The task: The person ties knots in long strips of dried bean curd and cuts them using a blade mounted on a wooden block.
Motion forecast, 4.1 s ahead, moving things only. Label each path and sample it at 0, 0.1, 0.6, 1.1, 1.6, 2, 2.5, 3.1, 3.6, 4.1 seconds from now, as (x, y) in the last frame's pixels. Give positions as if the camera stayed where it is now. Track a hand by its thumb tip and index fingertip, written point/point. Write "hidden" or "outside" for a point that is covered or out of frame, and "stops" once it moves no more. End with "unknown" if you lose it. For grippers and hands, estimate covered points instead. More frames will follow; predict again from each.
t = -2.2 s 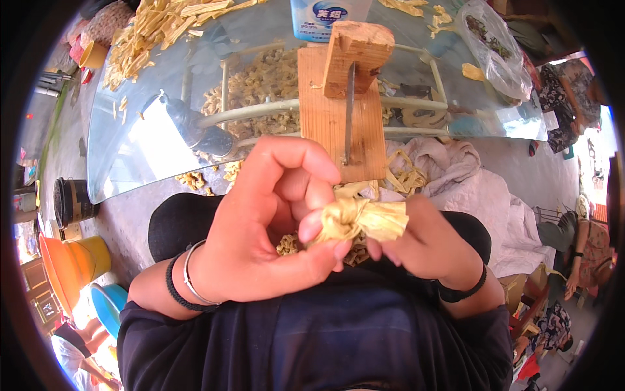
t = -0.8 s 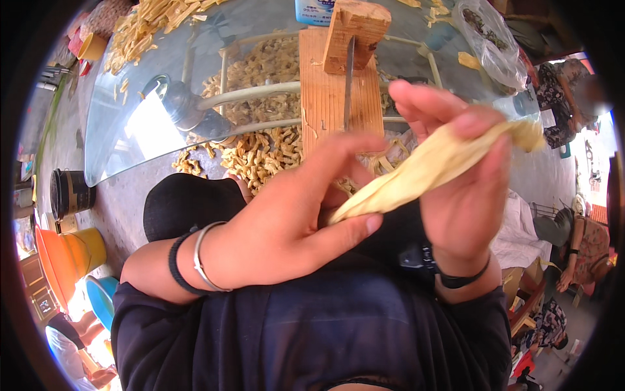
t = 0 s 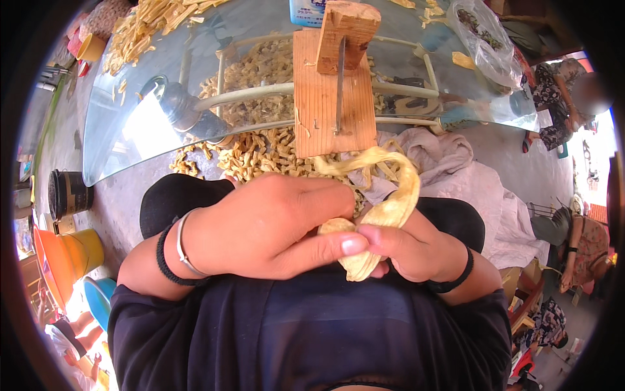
long yellow bean curd strip: (395, 203) (406, 202) (403, 186) (408, 200) (401, 196) (382, 176) (382, 173) (334, 178) (344, 166) (320, 93)
left hand: (354, 251)/(334, 223) (352, 216)/(335, 226) (350, 215)/(366, 163) (362, 230)/(363, 175) (358, 207)/(362, 173) (317, 197)/(319, 169) (322, 194)/(348, 162) (310, 200)/(293, 164) (340, 190)/(338, 133) (313, 95)/(307, 89)
right hand: (360, 225)/(343, 248) (371, 210)/(353, 234) (394, 208)/(381, 198) (370, 191)/(384, 171) (364, 194)/(380, 163) (417, 168)/(380, 152) (399, 154)/(358, 154) (435, 131)/(432, 179) (350, 169)/(360, 136) (364, 94)/(367, 87)

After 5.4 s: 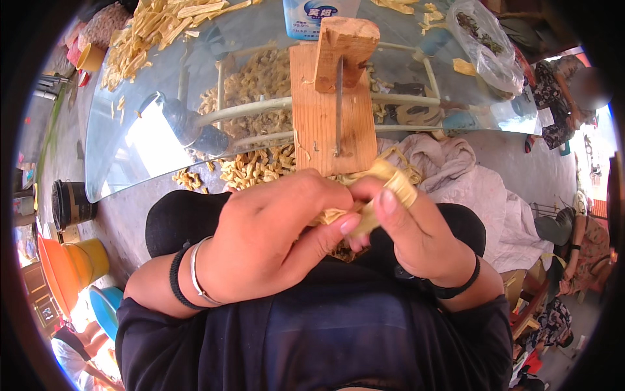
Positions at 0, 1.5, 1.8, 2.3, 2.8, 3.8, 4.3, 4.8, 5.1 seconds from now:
long yellow bean curd strip: (383, 191) (385, 195) (378, 202) (386, 189) (330, 194) (338, 120) (365, 203) (453, 183) (379, 139)
left hand: (353, 249)/(354, 215) (310, 231)/(297, 220) (337, 263)/(336, 164) (328, 233)/(328, 202) (326, 235)/(304, 157) (296, 127)/(305, 88) (344, 226)/(347, 149) (163, 151)/(277, 64) (345, 265)/(347, 243)
right hand: (368, 210)/(339, 218) (395, 191)/(398, 181) (393, 188)/(391, 186) (383, 174)/(375, 198) (343, 230)/(354, 243) (362, 181)/(358, 143) (458, 143)/(411, 143) (382, 315)/(375, 325) (357, 251)/(337, 273)

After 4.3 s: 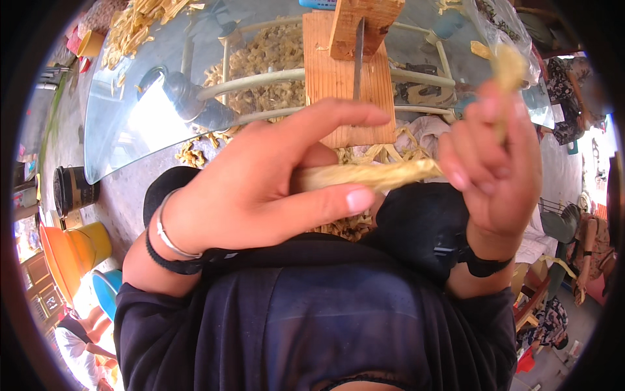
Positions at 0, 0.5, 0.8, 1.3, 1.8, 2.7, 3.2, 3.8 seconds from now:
long yellow bean curd strip: (386, 175) (477, 160) (402, 105) (462, 118) (413, 143) (409, 152) (399, 134) (363, 142)
left hand: (362, 200)/(364, 117) (149, 89)/(293, 15) (361, 244)/(365, 219) (357, 217)/(380, 175) (359, 207)/(365, 193) (363, 254)/(368, 175) (316, 216)/(309, 175) (349, 172)/(342, 121)
right hand: (489, 114)/(438, 112) (400, 301)/(388, 312) (376, 228)/(351, 253) (390, 233)/(391, 202) (367, 194)/(398, 163) (395, 191)/(390, 195) (395, 177)/(381, 175) (380, 135)/(391, 111)

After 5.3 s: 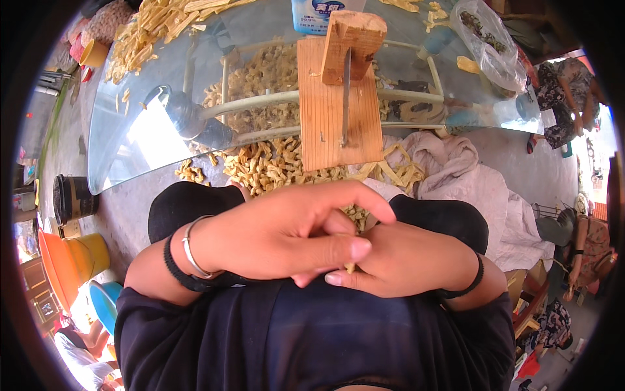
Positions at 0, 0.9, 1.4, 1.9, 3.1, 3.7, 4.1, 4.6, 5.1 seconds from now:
long yellow bean curd strip: (351, 266) (416, 204) (393, 225) (403, 229) (370, 226) (373, 175) (341, 198) (402, 183) (375, 228)
left hand: (356, 239)/(378, 203) (362, 223)/(336, 230) (349, 232)/(361, 183) (365, 236)/(355, 213) (339, 238)/(343, 217) (309, 206)/(295, 162) (322, 222)/(322, 154) (344, 224)/(339, 206) (332, 229)/(344, 179)
right hand: (340, 283)/(339, 257) (360, 220)/(339, 224) (369, 250)/(376, 224) (350, 215)/(385, 188) (371, 220)/(381, 227) (494, 127)/(447, 104) (375, 202)/(358, 195) (363, 189)/(337, 195) (355, 245)/(365, 213)

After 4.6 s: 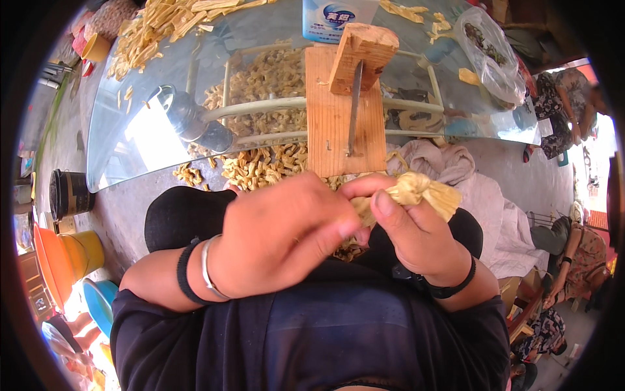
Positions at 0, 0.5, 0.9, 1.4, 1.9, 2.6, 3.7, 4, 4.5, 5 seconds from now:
long yellow bean curd strip: (405, 194) (379, 237) (382, 231) (361, 223) (345, 236) (374, 199) (315, 123) (363, 156) (381, 132) (401, 132)
left hand: (348, 233)/(345, 215) (338, 238)/(351, 190) (341, 241)/(344, 204) (310, 232)/(292, 219) (342, 250)/(353, 224) (350, 239)/(353, 162) (330, 111)/(319, 64) (346, 141)/(344, 99) (335, 139)/(331, 132) (324, 122)/(317, 123)
right hand: (367, 199)/(341, 204) (359, 253)/(371, 223) (356, 222)/(382, 196) (361, 242)/(381, 221) (348, 241)/(368, 231) (367, 238)/(370, 161) (428, 112)/(411, 109) (363, 184)/(380, 132) (372, 133)/(380, 124) (380, 133)/(388, 130)

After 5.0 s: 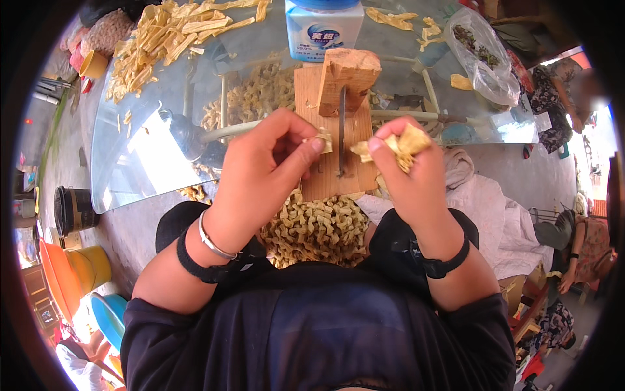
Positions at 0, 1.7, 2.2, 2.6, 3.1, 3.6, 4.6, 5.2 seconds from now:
long yellow bean curd strip: hidden (435, 183) (400, 184) (407, 187) (414, 243) (380, 203) (321, 251) (349, 225)
left hand: (316, 144)/(310, 145) (362, 270)/(369, 258) (319, 249)/(318, 241) (324, 250)/(325, 241) (365, 290)/(380, 257) (131, 261)/(149, 244) (317, 264)/(313, 251) (250, 197)/(249, 177)

